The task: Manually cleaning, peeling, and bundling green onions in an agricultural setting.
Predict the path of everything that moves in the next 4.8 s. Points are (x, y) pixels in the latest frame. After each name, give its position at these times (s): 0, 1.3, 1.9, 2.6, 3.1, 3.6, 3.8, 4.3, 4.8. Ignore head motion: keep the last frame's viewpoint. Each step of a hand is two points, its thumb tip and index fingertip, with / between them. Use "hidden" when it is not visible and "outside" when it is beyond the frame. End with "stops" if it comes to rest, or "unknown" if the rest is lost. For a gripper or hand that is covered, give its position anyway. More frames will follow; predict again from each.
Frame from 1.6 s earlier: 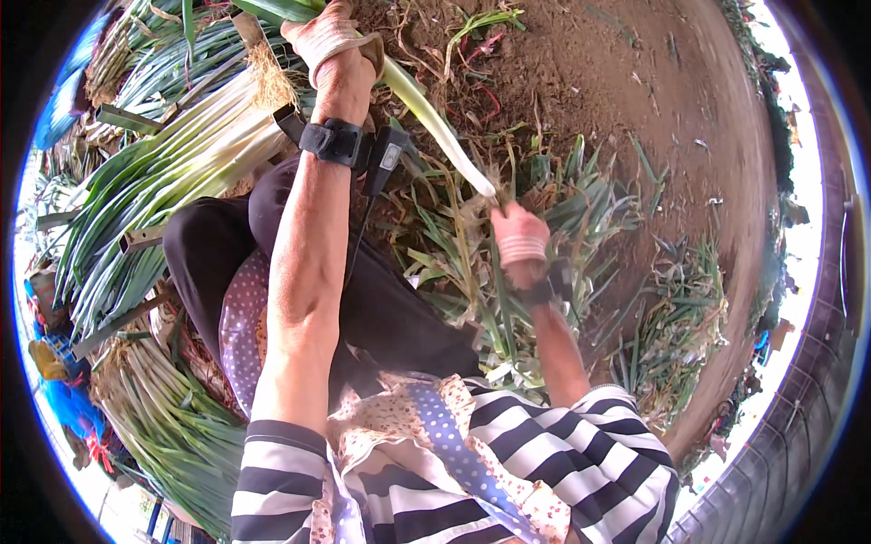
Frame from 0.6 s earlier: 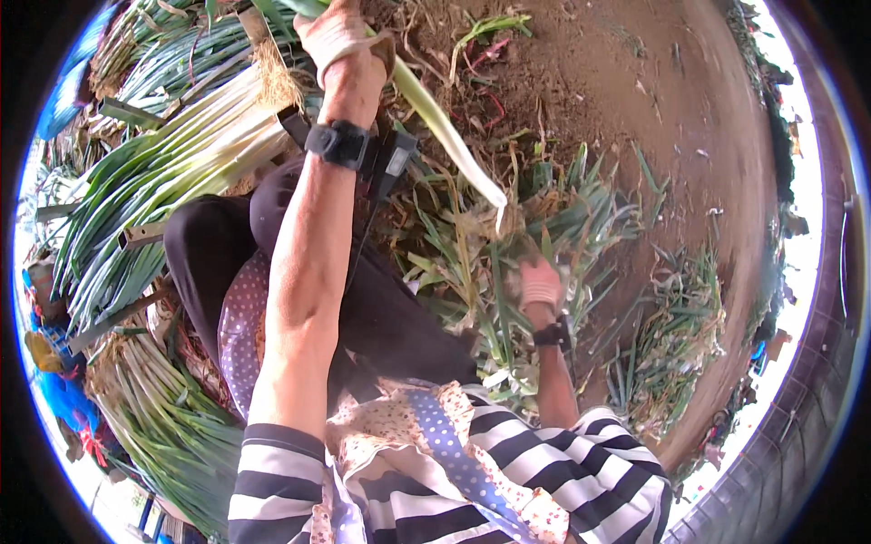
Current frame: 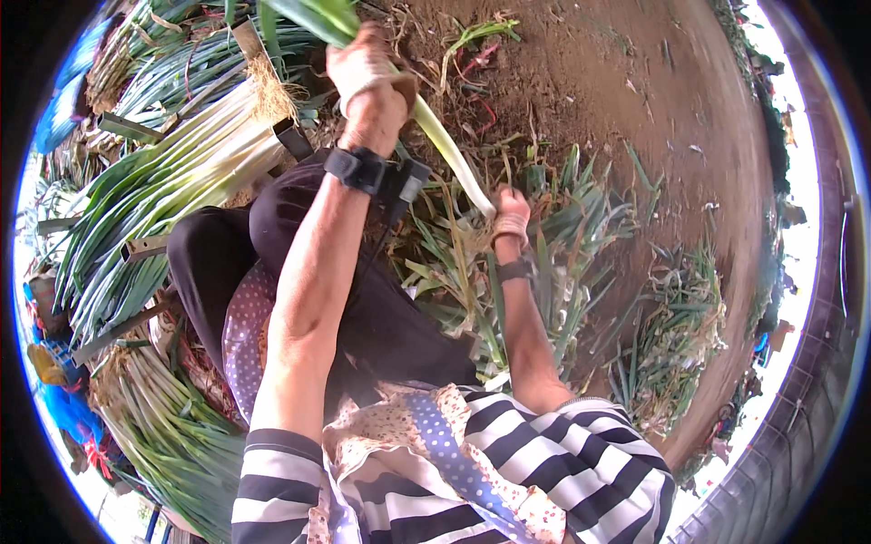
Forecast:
large green onion: (397, 84) (372, 77) (393, 95) (460, 68) (505, 96) (354, 33) (297, 41) hidden (150, 187)
left hand: (378, 25)/(364, 31) (344, 11)/(334, 26) (369, 20)/(363, 36) (444, 38)/(472, 76) (515, 100)/(510, 106) outside/(388, 9) outside unknown
right hand: (504, 184)/(505, 191) (503, 224)/(501, 218) (504, 243)/(509, 253) (541, 139)/(513, 134) (579, 39)/(571, 34) (536, 190)/(537, 173) (494, 204)/(493, 177) (282, 67)/(267, 54) (244, 112)/(245, 105)

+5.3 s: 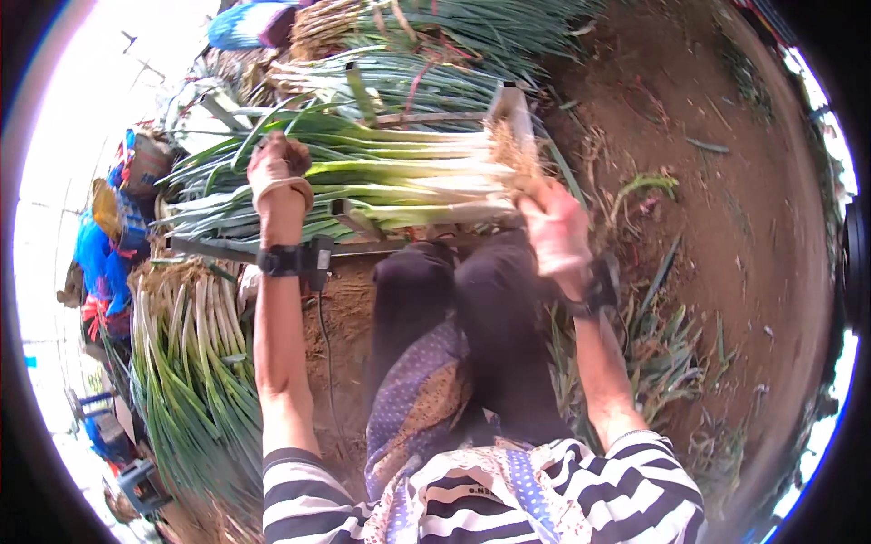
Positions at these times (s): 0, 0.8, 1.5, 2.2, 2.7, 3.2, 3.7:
thin wilted green onion: (637, 185) (635, 181) (639, 235) (662, 232) (662, 221) (663, 306) (625, 335)
left hand: (286, 129)/(290, 137) (615, 188)/(616, 191) (607, 199)/(607, 210) (683, 228)/(678, 229) (667, 210)/(666, 213) (674, 267)/(673, 265) (630, 172)/(626, 173)
right hand: (534, 201)/(532, 187) (614, 227)/(615, 229) (621, 300)/(624, 294) (638, 366)/(652, 359) (639, 338)/(649, 322) (671, 344)/(669, 348) (566, 355)/(582, 341)

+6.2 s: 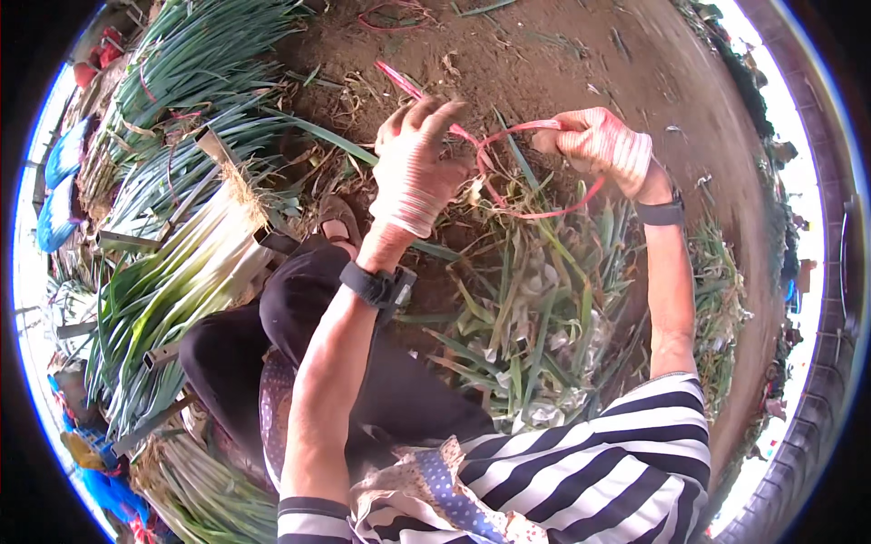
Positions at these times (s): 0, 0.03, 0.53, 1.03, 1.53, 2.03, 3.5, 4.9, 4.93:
red plastic string: (487, 150) (486, 151) (500, 184) (486, 171) (488, 191) (484, 192) (427, 163) (462, 187) (462, 189)
left hand: (463, 159)/(462, 108) (464, 159)/(470, 108) (475, 152)/(488, 178) (476, 166)/(476, 184) (485, 173)/(491, 191) (485, 177)/(480, 204) (407, 136)/(416, 143) (482, 177)/(477, 209) (484, 179)/(479, 211)
right hand: (552, 137)/(541, 141) (549, 138)/(537, 143) (528, 81)/(519, 95) (517, 111)/(514, 111) (490, 138)/(467, 152) (514, 117)/(501, 127) (467, 182)/(460, 174) (513, 105)/(489, 117) (510, 101)/(486, 114)

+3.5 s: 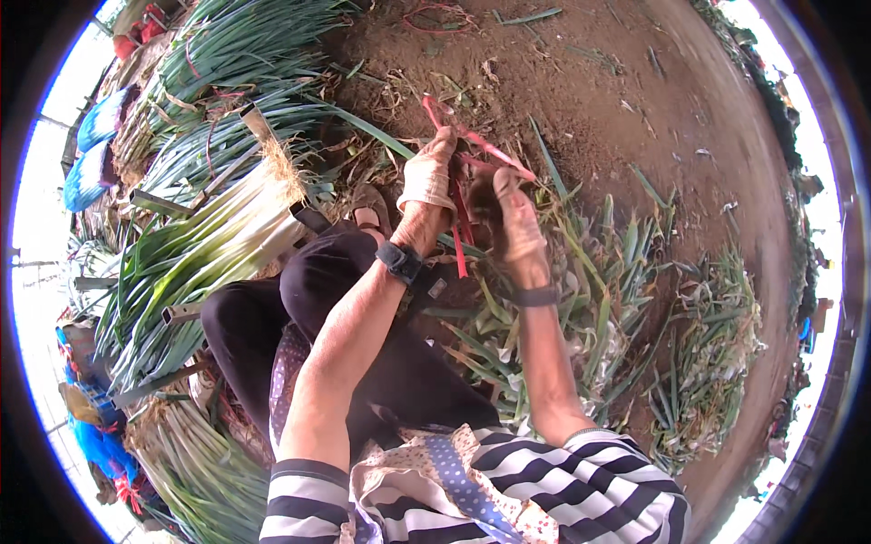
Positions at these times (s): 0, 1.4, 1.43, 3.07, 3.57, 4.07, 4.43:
red plastic string: (460, 160) (491, 186) (491, 188) (461, 160) (121, 312) hidden hidden
left hand: (443, 131)/(451, 139) (511, 175)/(504, 206) (513, 177)/(505, 207) (368, 125)/(376, 139) unknown
right hand: (497, 181)/(491, 173) (545, 111)/(521, 122) (542, 107)/(519, 118) (664, 179)/(663, 179) (605, 196)/(598, 198) (577, 224)/(572, 221) (595, 272)/(597, 260)

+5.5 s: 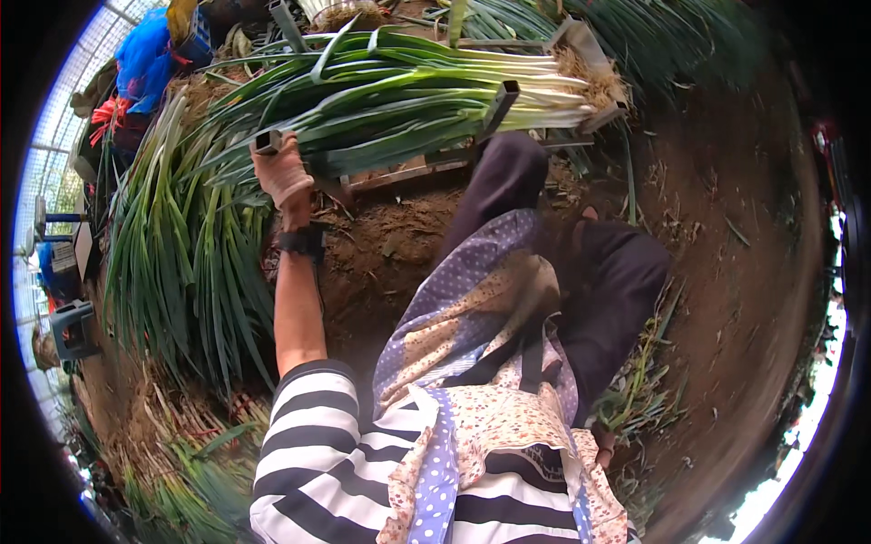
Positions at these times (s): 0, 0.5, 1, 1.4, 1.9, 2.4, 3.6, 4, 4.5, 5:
tied bundle of unpeeled green onions: (510, 20) (510, 20) (510, 20) (510, 20) (510, 20) (510, 20) (515, 53) (508, 46) (571, 16) (742, 143)
knotted red plastic tie: hidden hidden hidden hidden hidden hidden hidden outside outside (665, 60)
left hand: (255, 146)/(261, 134) (289, 96)/(286, 85) (217, 148)/(237, 136) (223, 150)/(225, 155) (268, 193)/(259, 189) (312, 130)/(299, 118) (427, 121)/(421, 118) (429, 125)/(426, 122) (413, 135)/(405, 136) (428, 112)/(405, 125)
right hand: (593, 422)/(591, 423) (582, 444)/(582, 442) (564, 432)/(565, 431) (574, 430)/(576, 432) (617, 263)/(627, 263) (617, 205)/(631, 199) (554, 52)/(561, 61) (574, 58)/(571, 60) (642, 28)/(635, 28) unknown

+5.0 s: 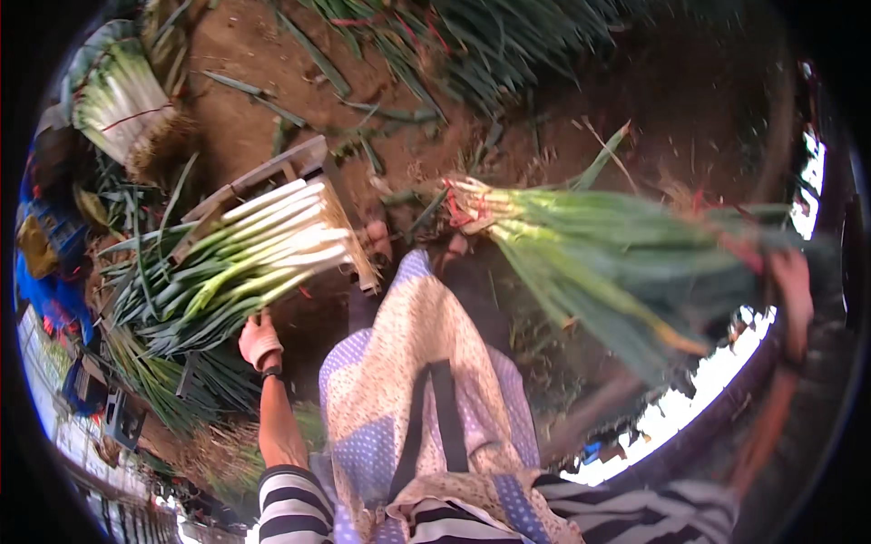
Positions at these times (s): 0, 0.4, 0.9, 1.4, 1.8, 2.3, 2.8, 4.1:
tied bundle of unpeeled green onions: (599, 245) (559, 176) (559, 176) (559, 174) (549, 182) (537, 194) (539, 193) (539, 206)
knotted red plastic tie: (470, 207) (525, 166) (525, 166) (508, 162) (513, 179) (517, 190) (518, 187) (514, 208)
left hand: (266, 311)/(259, 318) (261, 317)/(256, 327) (232, 307)/(222, 296) (475, 219)/(476, 211) (498, 188)/(500, 168) (495, 212)/(494, 196) (496, 210)/(495, 191) (497, 202)/(494, 192)
right hand: (771, 258)/(766, 258) (594, 239)/(599, 221) (544, 214)/(549, 203) (509, 159)/(509, 157) (502, 204)/(500, 200) (543, 218)/(550, 211) (530, 174)/(529, 169) (529, 218)/(521, 213)

